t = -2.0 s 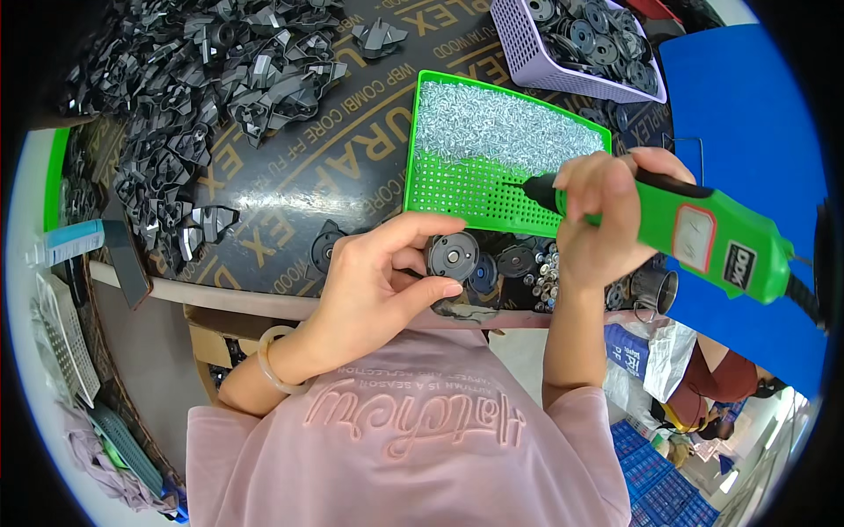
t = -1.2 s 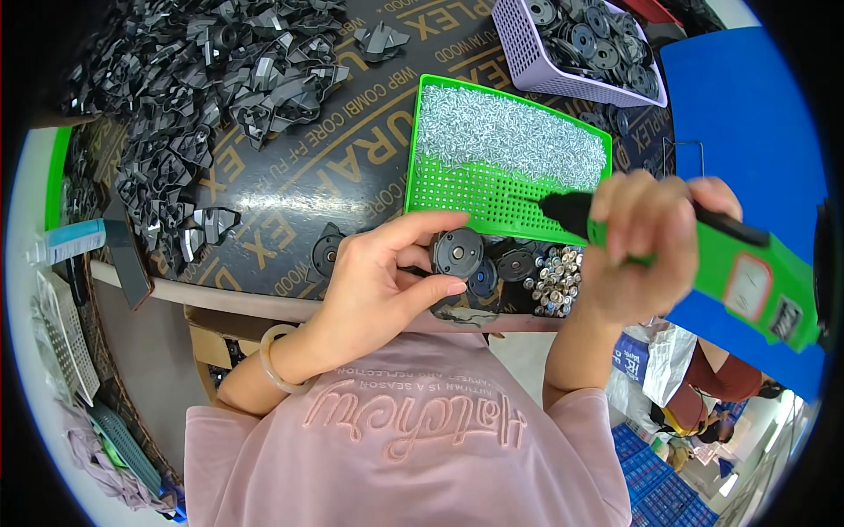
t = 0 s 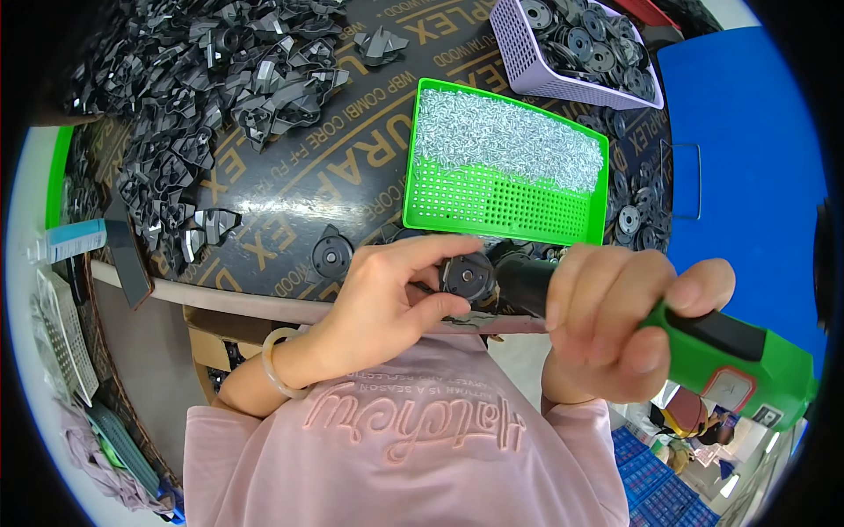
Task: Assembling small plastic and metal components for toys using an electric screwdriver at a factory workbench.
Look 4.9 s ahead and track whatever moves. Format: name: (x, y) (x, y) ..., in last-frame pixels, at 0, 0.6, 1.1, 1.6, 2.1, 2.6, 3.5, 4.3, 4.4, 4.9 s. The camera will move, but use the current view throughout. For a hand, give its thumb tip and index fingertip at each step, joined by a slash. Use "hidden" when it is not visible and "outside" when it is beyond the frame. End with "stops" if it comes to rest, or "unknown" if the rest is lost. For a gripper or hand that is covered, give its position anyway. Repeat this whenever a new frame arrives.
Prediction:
green electric screwdriver: (688, 345) (658, 233) (699, 358) (681, 390) (655, 404) (698, 371) (709, 304) (656, 222) (655, 220) (649, 197)
round black plastic disc assembly: (467, 275) (446, 254) (457, 255) (462, 262) (462, 276) (235, 373) hidden hidden hidden hidden
round black plastic disc assembly: (332, 256) (332, 256) (332, 256) (332, 256) (332, 256) (332, 256) (331, 260) (358, 275) (364, 272) (406, 235)
left hand: (451, 303)/(470, 243) (447, 287)/(453, 219) (447, 289)/(458, 222) (447, 292)/(469, 231) (455, 309)/(474, 248) (233, 392)/(246, 354) (334, 262)/(316, 243) (359, 273)/(359, 247) (365, 270)/(365, 243) (417, 274)/(412, 202)
right hand: (655, 356)/(690, 287) (584, 172)/(623, 161) (697, 381)/(729, 320) (637, 410)/(687, 343) (546, 414)/(641, 371) (717, 391)/(728, 345) (691, 242)/(706, 218) (591, 169)/(624, 147) (590, 168)/(622, 146) (580, 151)/(609, 135)

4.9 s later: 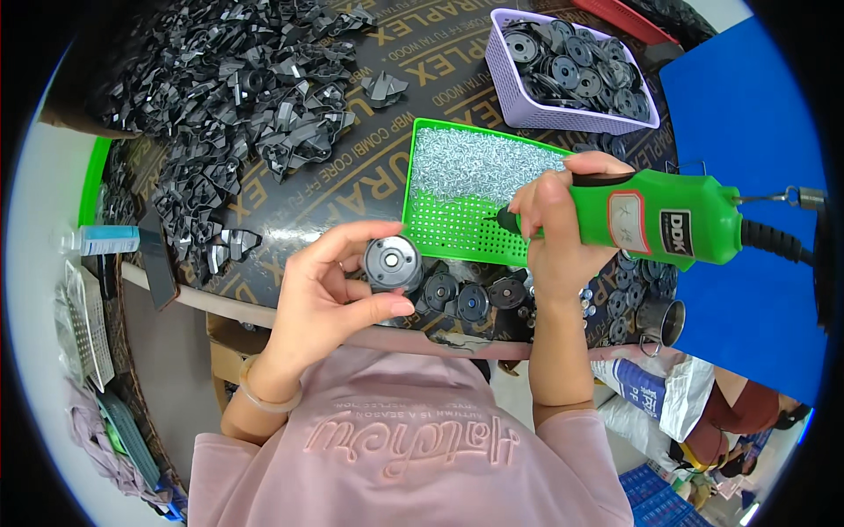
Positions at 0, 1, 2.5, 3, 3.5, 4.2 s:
green electric screwdriver: (620, 213) (622, 223) (574, 389) (582, 383) (589, 398) (588, 397)
round black plastic disc assembly: (390, 261) (385, 250) (430, 263) (433, 269) (433, 273) (438, 284)
left hand: (402, 296)/(397, 232) (396, 283)/(394, 215) (429, 300)/(435, 236) (430, 305)/(441, 243) (432, 310)/(443, 244) (433, 314)/(450, 255)
right hand: (544, 175)/(575, 157) (546, 173)/(581, 153) (532, 405)/(609, 343) (532, 402)/(609, 340) (536, 428)/(613, 367) (549, 430)/(623, 362)

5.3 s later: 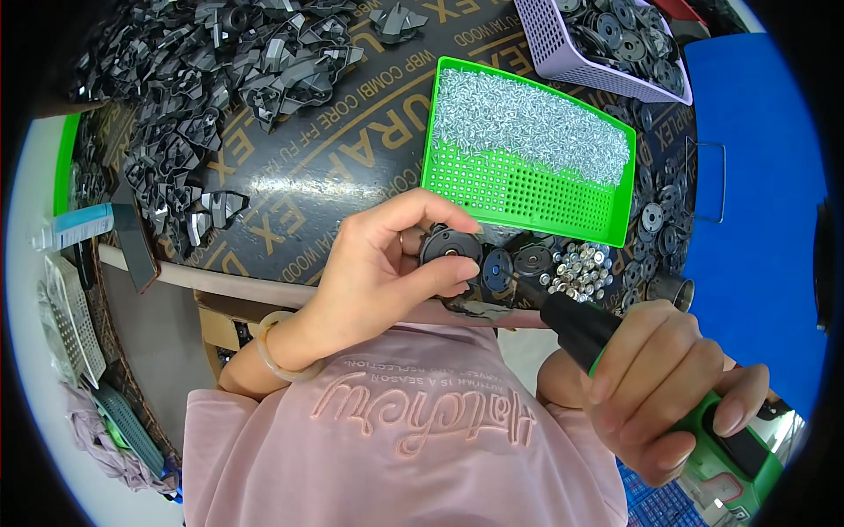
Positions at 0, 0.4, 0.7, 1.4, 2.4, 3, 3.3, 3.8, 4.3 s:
green electric screwdriver: (683, 419) (682, 404) (679, 400) (690, 379) (705, 235) (703, 328) (704, 335) (708, 339) (675, 265)
round black plastic disc assembly: (451, 253) (466, 258) (465, 256) (472, 258) (461, 223) (474, 234) (477, 238) (467, 237) (452, 223)
left hand: (466, 277)/(470, 229) (470, 294)/(487, 227) (469, 293)/(486, 225) (474, 297)/(490, 223) (457, 261)/(466, 189) (460, 270)/(478, 199) (459, 268)/(482, 202) (452, 271)/(476, 201) (449, 259)/(460, 185)
right hand: (658, 478)/(722, 419) (659, 462)/(727, 401) (653, 455)/(719, 393) (656, 433)/(722, 371) (662, 173)/(701, 152) (704, 321)/(755, 257) (685, 321)/(733, 269) (699, 340)/(747, 278) (621, 211)/(662, 194)

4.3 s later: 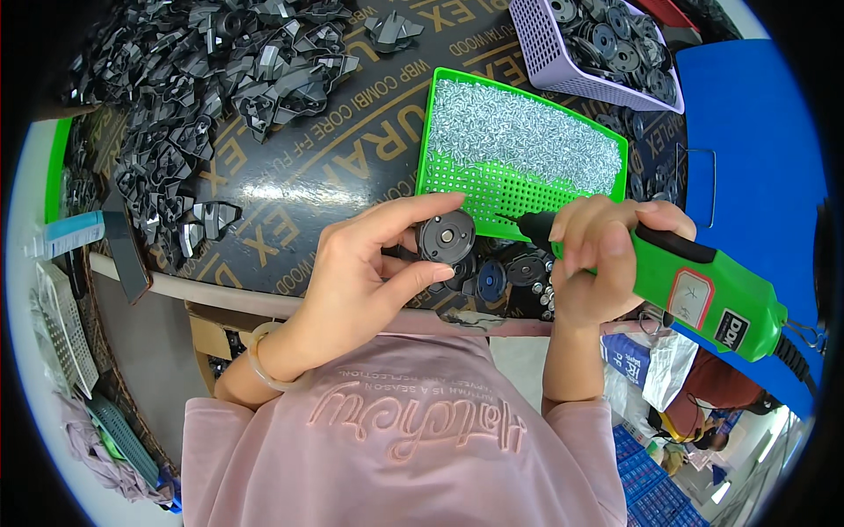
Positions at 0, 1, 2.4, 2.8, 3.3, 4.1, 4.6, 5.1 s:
green electric screwdriver: (666, 277) (665, 410) (680, 273) (670, 268) (700, 325) (668, 402) (670, 402) (677, 263)
round black plastic disc assembly: (446, 236) (459, 252) hidden hidden hidden hidden hidden hidden
round black plastic disc assembly: hidden hidden (362, 271) (385, 275) (435, 262) (452, 277) (457, 286) (447, 253)
left hand: (443, 271)/(454, 198) (445, 286)/(468, 215) (374, 279)/(356, 256) (398, 274)/(382, 221) (435, 297)/(442, 228) (443, 310)/(457, 246) (448, 323)/(467, 253) (449, 286)/(453, 218)
right hand: (614, 225)/(654, 207) (615, 432)/(683, 370) (640, 225)/(677, 198) (614, 214)/(652, 202) (693, 320)/(726, 256) (624, 428)/(691, 368) (614, 444)/(685, 387) (624, 205)/(666, 185)

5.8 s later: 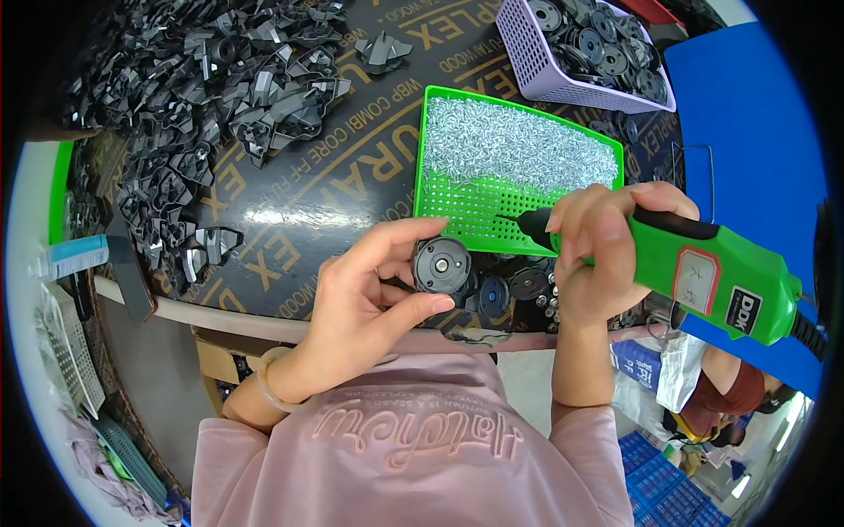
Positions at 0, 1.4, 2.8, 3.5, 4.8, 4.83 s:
green electric screwdriver: (670, 261) (702, 376) (690, 395) (670, 242) (669, 423) (663, 425)
round black plastic disc assembly: (440, 265) (470, 281) (477, 296) (444, 261) (474, 280) (472, 281)
left hand: (446, 297)/(442, 225) (456, 315)/(472, 249) (461, 321)/(489, 263) (440, 294)/(452, 225) (460, 310)/(481, 242) (460, 313)/(481, 246)
right hand: (601, 204)/(653, 185) (665, 397)/(722, 318) (661, 410)/(707, 358) (608, 185)/(648, 167) (631, 447)/(693, 385) (624, 449)/(686, 389)

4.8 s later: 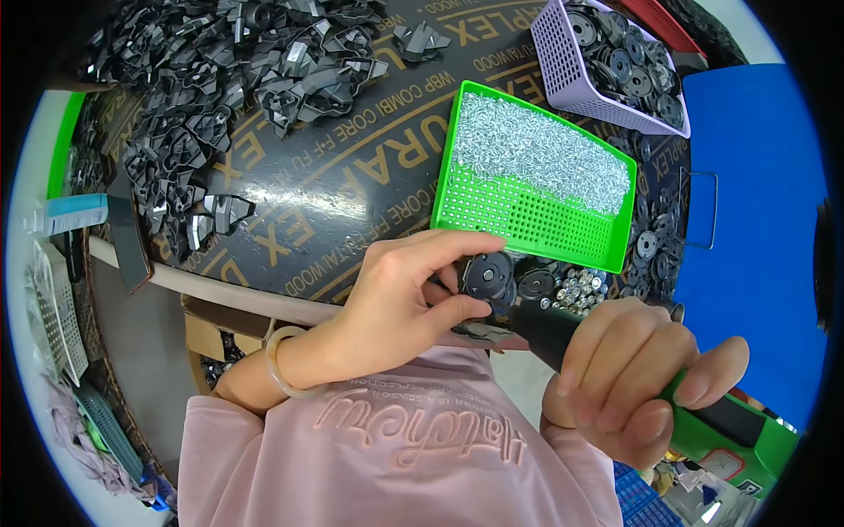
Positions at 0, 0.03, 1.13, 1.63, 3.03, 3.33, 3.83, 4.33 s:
green electric screwdriver: (683, 411) (678, 414) (698, 298) (673, 282) (664, 410) (694, 366) (669, 302) (696, 386)
round black plastic disc assembly: hidden hidden (428, 256) (408, 268) (455, 283) (454, 276) (457, 276) (472, 285)
left hand: (469, 302)/(499, 237) (468, 306)/(498, 241) (401, 284)/(370, 248) (395, 269)/(385, 243) (449, 311)/(465, 253) (448, 307)/(464, 246) (453, 309)/(462, 240) (456, 319)/(476, 242)
right hand: (652, 432)/(703, 380) (645, 434)/(697, 383) (673, 261)/(704, 226) (615, 222)/(658, 213) (606, 440)/(673, 379) (666, 370)/(715, 310) (618, 255)/(655, 239) (689, 408)/(739, 349)

